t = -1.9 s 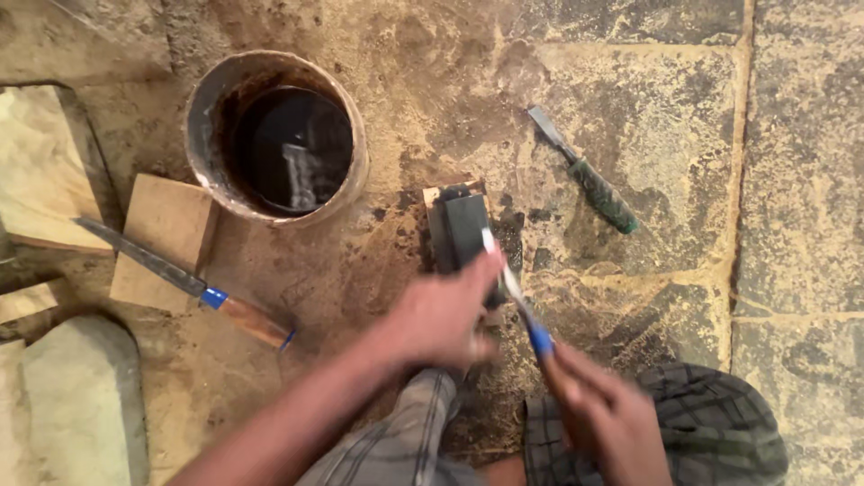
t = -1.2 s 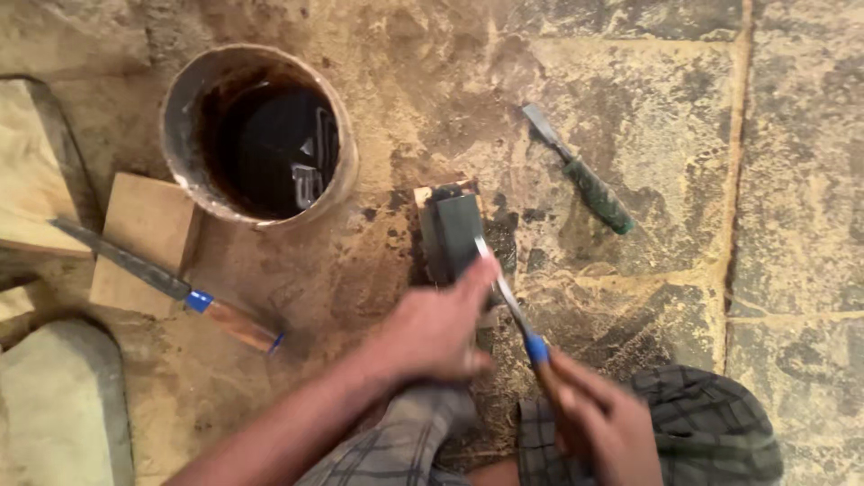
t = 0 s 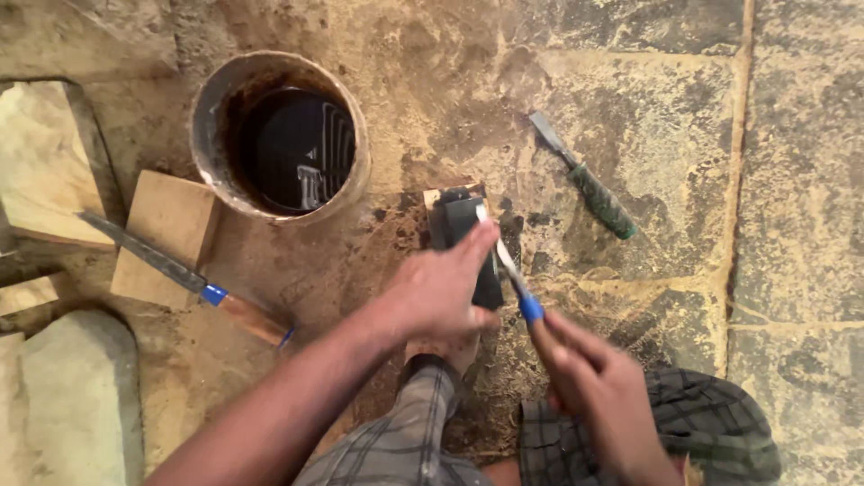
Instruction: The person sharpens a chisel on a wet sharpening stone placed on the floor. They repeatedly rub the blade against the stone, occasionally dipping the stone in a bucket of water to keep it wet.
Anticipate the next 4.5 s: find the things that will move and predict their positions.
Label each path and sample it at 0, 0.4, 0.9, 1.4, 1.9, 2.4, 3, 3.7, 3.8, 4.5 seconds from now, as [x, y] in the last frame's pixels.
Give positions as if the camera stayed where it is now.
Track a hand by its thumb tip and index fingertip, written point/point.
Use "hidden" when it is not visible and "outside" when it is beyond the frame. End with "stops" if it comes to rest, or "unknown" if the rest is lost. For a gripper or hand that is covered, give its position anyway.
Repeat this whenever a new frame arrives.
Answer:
wooden-handled chisel with blue collar: [528, 302] [530, 290] [530, 297] [534, 294] [529, 287] [528, 312] [532, 328] [514, 261] [522, 292] [530, 332]
left hand: [492, 328]/[487, 227] [495, 317]/[500, 203] [495, 320]/[498, 210] [494, 319]/[494, 214] [481, 281]/[487, 215] [483, 342]/[482, 258] [484, 366]/[479, 266] [482, 295]/[462, 196] [483, 322]/[471, 223] [480, 384]/[484, 279]
right hand: [564, 360]/[559, 332] [572, 348]/[559, 320] [570, 353]/[558, 324] [576, 347]/[563, 316] [553, 343]/[543, 274] [548, 341]/[517, 294] [548, 350]/[509, 295] [536, 290]/[503, 240] [544, 308]/[507, 267] [544, 364]/[504, 308]

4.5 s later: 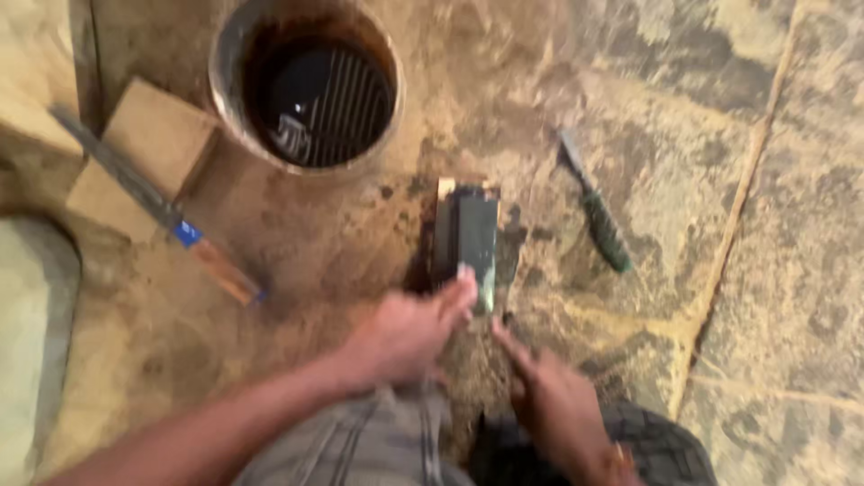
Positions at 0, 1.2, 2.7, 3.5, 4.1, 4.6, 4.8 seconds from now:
wooden-handled chisel with blue collar: [509, 346] [514, 280] [510, 267] [515, 341] [514, 320] [539, 288] [534, 324]
left hand: [449, 388]/[474, 283] [483, 304]/[486, 187] [468, 298]/[462, 189] [458, 380]/[485, 268] [467, 351]/[480, 246] [419, 106]/[386, 52] [389, 113]/[346, 143]
right hand: [514, 380]/[488, 316] [523, 317]/[503, 251] [532, 289]/[495, 245] [526, 382]/[494, 313] [532, 365]/[502, 295] [548, 322]/[544, 264] [559, 357]/[526, 300]

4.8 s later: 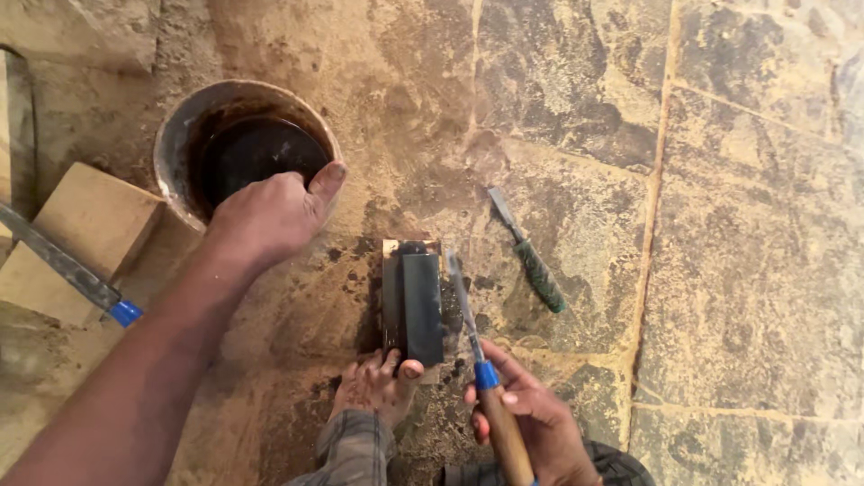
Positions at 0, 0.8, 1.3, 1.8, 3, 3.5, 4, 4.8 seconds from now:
wooden-handled chisel with blue collar: [483, 367] [489, 377] [489, 421] [492, 429] [471, 381] [467, 375] [466, 417] [449, 390]
left hand: [334, 180]/[293, 207] [458, 368]/[459, 286] [444, 321]/[426, 297] [437, 277]/[437, 303] [413, 345]/[432, 289] [411, 353]/[440, 306] [389, 383]/[433, 354] [417, 376]/[427, 313]
right hand: [508, 398]/[475, 345] [525, 403]/[479, 355] [531, 454]/[475, 393] [540, 467]/[482, 408] [501, 397]/[460, 357] [500, 401]/[479, 355] [492, 476]/[499, 435] [478, 462]/[479, 428]

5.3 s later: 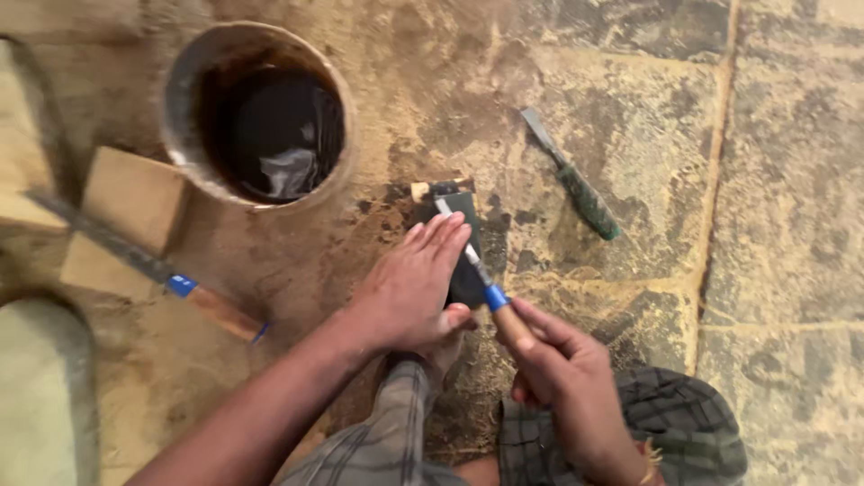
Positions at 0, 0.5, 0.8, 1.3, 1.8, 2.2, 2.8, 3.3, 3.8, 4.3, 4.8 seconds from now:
wooden-handled chisel with blue collar: [494, 294] [496, 295] [513, 383] [509, 376] [509, 375] [515, 380] [512, 364] [509, 353] [509, 349] [511, 344] [510, 335]
left hand: [464, 317]/[459, 226] [473, 323]/[463, 226] [475, 409]/[489, 302] [483, 408]/[487, 292] [487, 406]/[485, 288] [483, 410]/[489, 297] [481, 393]/[485, 282] [478, 379]/[475, 276] [479, 374]/[470, 266] [483, 371]/[475, 264] [479, 355]/[471, 254]
right hand: [533, 358]/[523, 325] [540, 356]/[527, 328] [538, 418]/[537, 380] [533, 418]/[529, 380] [530, 415]/[524, 378] [539, 410]/[526, 369] [537, 399]/[532, 368] [536, 392]/[532, 355] [531, 391]/[531, 367] [543, 391]/[539, 364] [535, 371]/[525, 343]

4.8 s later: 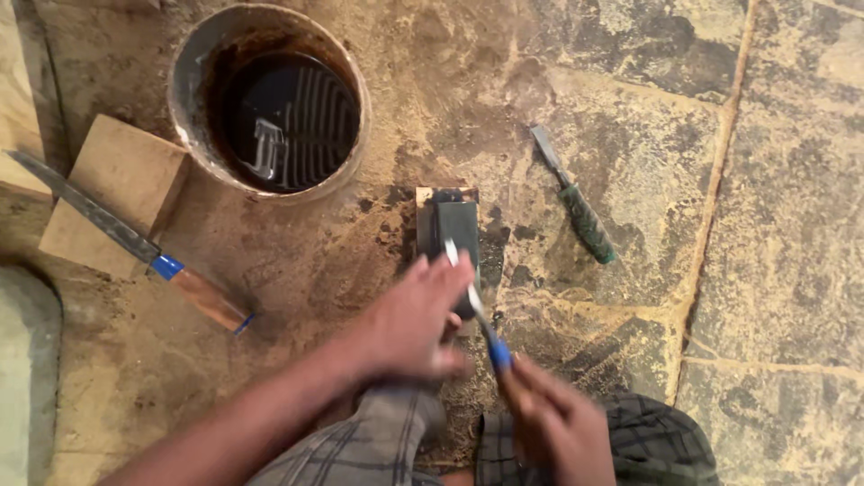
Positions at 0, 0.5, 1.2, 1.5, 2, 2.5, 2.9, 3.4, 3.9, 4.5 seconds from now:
wooden-handled chisel with blue collar: [498, 350] [497, 344] [499, 337] [504, 351] [519, 301] [502, 294] [501, 300] [502, 298] [496, 275] [497, 279]
left hand: [466, 367]/[468, 264] [464, 360]/[462, 262] [474, 360]/[476, 254] [470, 368]/[472, 264] [466, 307]/[468, 233] [464, 328]/[460, 243] [459, 325]/[450, 227] [465, 324]/[453, 228] [458, 294]/[456, 198] [459, 306]/[453, 204]
right hand: [520, 388]/[512, 359] [519, 392]/[517, 367] [534, 393]/[526, 367] [532, 395]/[528, 369] [541, 344]/[545, 297] [514, 331]/[493, 270] [509, 326]/[490, 271] [505, 320]/[487, 267] [501, 300]/[488, 248] [508, 309]/[490, 254]

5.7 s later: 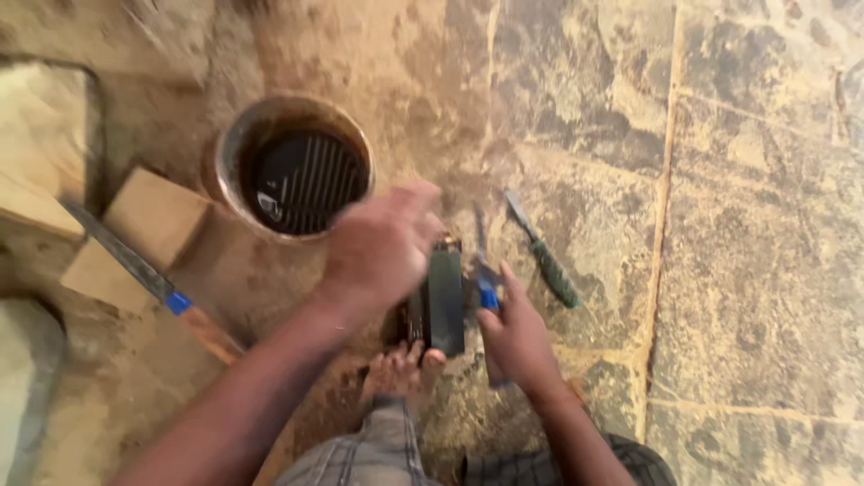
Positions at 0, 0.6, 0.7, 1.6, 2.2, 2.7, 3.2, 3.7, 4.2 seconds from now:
wooden-handled chisel with blue collar: [487, 293] [490, 363] [490, 352] [527, 426] [571, 447] [522, 420] [475, 367] [462, 370] [443, 372]
left hand: [431, 227]/[427, 190] [381, 200]/[379, 202] [462, 302]/[442, 274] [516, 297]/[499, 276] [648, 311]/[608, 311] [615, 306]/[579, 304] [566, 275]/[524, 216] [472, 247]/[442, 195] [521, 229]/[479, 177]
right hand: [480, 316]/[500, 262] [518, 378]/[489, 336] [516, 365]/[486, 328] [554, 447]/[508, 377] [559, 457]/[538, 386] [551, 448]/[515, 373] [448, 362]/[455, 345] [435, 373]/[439, 341] [422, 375]/[429, 353]

